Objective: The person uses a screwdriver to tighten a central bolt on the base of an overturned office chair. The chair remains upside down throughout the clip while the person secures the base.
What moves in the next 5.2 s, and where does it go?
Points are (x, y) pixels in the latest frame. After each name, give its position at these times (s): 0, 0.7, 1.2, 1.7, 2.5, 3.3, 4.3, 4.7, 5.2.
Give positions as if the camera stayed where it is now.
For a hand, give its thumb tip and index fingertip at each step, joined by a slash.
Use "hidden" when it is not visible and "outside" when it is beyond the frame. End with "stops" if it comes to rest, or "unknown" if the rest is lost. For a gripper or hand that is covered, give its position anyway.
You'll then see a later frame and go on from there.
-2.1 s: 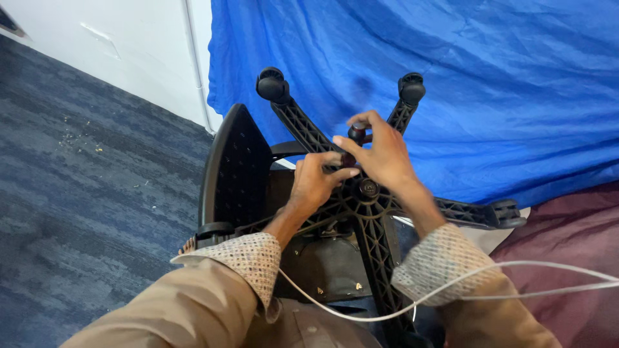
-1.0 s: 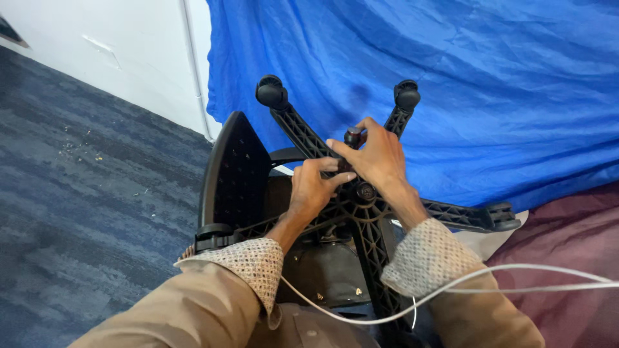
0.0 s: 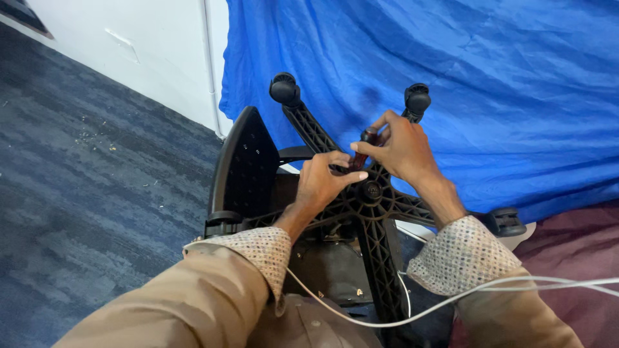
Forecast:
left hand: (364, 176)/(350, 159) (366, 175)/(350, 160) (361, 176)/(345, 157) (365, 176)/(349, 158) (362, 177)/(352, 165) (356, 163)/(354, 154) (359, 162)/(353, 155) (360, 165)/(346, 157) (363, 168)/(348, 155)
right hand: (354, 148)/(375, 136) (344, 141)/(371, 141) (345, 140)/(368, 134) (351, 147)/(370, 134) (346, 139)/(368, 133) (355, 143)/(357, 123) (345, 133)/(355, 124) (344, 140)/(368, 129) (348, 140)/(364, 124)

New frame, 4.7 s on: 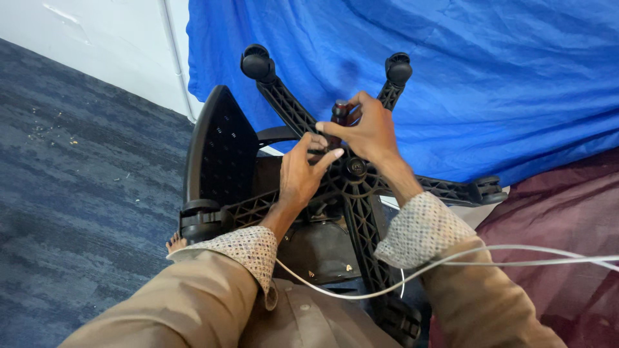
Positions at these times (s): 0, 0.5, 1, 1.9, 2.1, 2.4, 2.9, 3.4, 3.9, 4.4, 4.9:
screwdriver with dark red and black handle: (335, 136) (335, 139) (339, 138) (335, 136) (338, 135) (335, 135) (336, 135) (339, 137) (374, 136) (378, 142) (366, 146)
left hand: (340, 152)/(325, 144) (343, 155)/(328, 142) (338, 151)/(331, 144) (340, 151)/(327, 141) (336, 152)/(332, 138) (338, 149)/(326, 135) (335, 152)/(331, 140) (334, 153)/(329, 142) (335, 185)/(331, 176) (335, 185)/(333, 175) (339, 184)/(334, 167)
right hand: (322, 126)/(347, 113) (326, 127)/(342, 108) (335, 127)/(336, 107) (318, 121)/(346, 114) (323, 121)/(331, 100) (325, 125)/(348, 106) (333, 124)/(337, 102) (334, 129)/(333, 102) (375, 116)/(394, 100) (385, 124)/(406, 109) (367, 132)/(388, 114)

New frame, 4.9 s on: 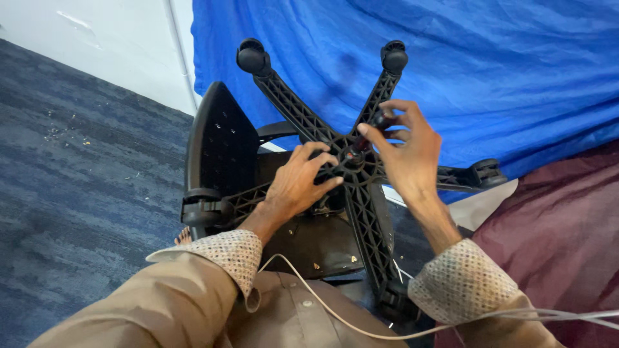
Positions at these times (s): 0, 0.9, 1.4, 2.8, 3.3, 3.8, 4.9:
screwdriver with dark red and black handle: (362, 142) (337, 141) (332, 140) (337, 146) (338, 142) stops
left hand: (337, 182)/(331, 164) (344, 155)/(337, 148) (345, 157)/(328, 152) (344, 163)/(340, 151) (345, 159)/(335, 148) (348, 161)/(336, 150) (348, 157)/(342, 146)
right hand: (362, 128)/(384, 109) (322, 128)/(332, 126) (313, 139)/(341, 129) (329, 135)/(330, 105) (323, 128)/(328, 105) (321, 127)/(340, 111) (329, 122)/(339, 107)

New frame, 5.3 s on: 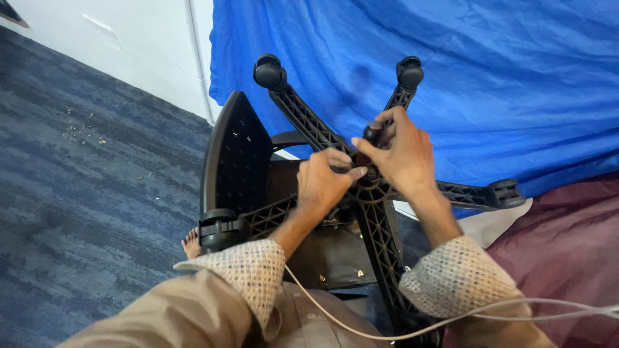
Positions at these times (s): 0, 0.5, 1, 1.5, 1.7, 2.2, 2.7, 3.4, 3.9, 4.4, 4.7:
screwdriver with dark red and black handle: (363, 157) (368, 176) (367, 176) (362, 171) (365, 176) (367, 164) (354, 169) (362, 160) (364, 155) (352, 160) (364, 160)
left hand: (361, 170)/(345, 165) (361, 167)/(365, 170) (356, 171)/(363, 172) (351, 164)/(356, 170) (356, 168)/(362, 170) (358, 161)/(363, 162) (351, 163)/(359, 163) (350, 160)/(353, 160) (350, 159)/(354, 158) (344, 152)/(346, 166) (352, 164)/(354, 164)
right hand: (355, 142)/(379, 125) (368, 179)/(373, 171) (362, 165)/(376, 181) (362, 178)/(371, 170) (357, 173)/(373, 186) (363, 171)/(377, 166) (345, 165)/(370, 170) (355, 149)/(381, 167) (354, 149)/(375, 167) (359, 172)/(367, 155) (354, 150)/(373, 176)

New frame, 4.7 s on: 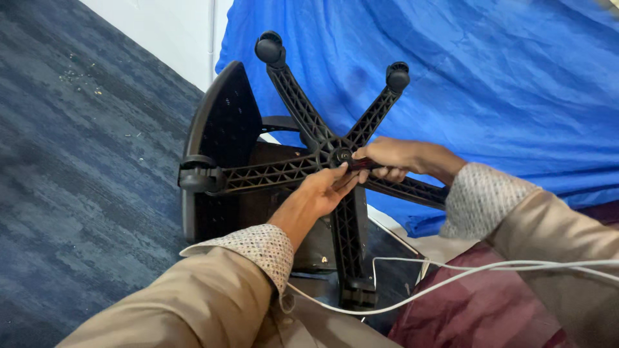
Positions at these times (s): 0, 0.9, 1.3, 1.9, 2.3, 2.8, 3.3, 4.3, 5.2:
screwdriver with dark red and black handle: (357, 164) (352, 171) (357, 174) (349, 170) (343, 172) (349, 169) (352, 168) stops
left hand: (344, 165)/(346, 166) (349, 163)/(344, 174) (342, 168)/(347, 171) (336, 161)/(342, 165) (341, 160)/(335, 174) (343, 163)/(343, 171) (343, 161)/(344, 166) (344, 162)/(350, 168) (348, 161)/(351, 169)
right hand: (351, 153)/(363, 181) (350, 171)/(365, 179) (343, 168)/(360, 186) (350, 166)/(364, 178) (347, 187)/(346, 169) (348, 162)/(367, 172) (350, 156)/(359, 179) (353, 169)/(376, 182) (354, 167)/(373, 164)

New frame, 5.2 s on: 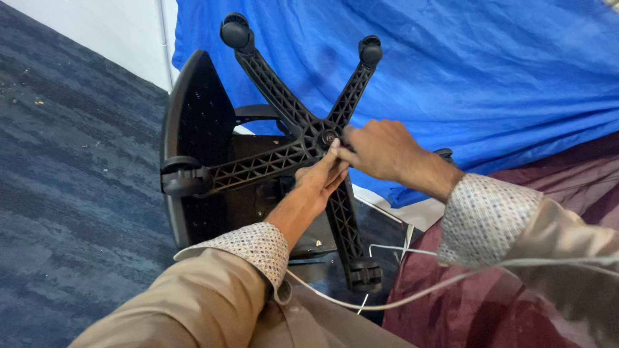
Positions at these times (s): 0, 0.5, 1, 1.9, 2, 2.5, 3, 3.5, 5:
right hand: (342, 153)/(361, 147) (339, 140)/(362, 164) (343, 142)/(357, 162) (344, 164)/(361, 158) (347, 142)/(357, 165) (343, 155)/(354, 157) (349, 164)/(354, 151) (340, 161)/(350, 149) (346, 136)/(359, 153)

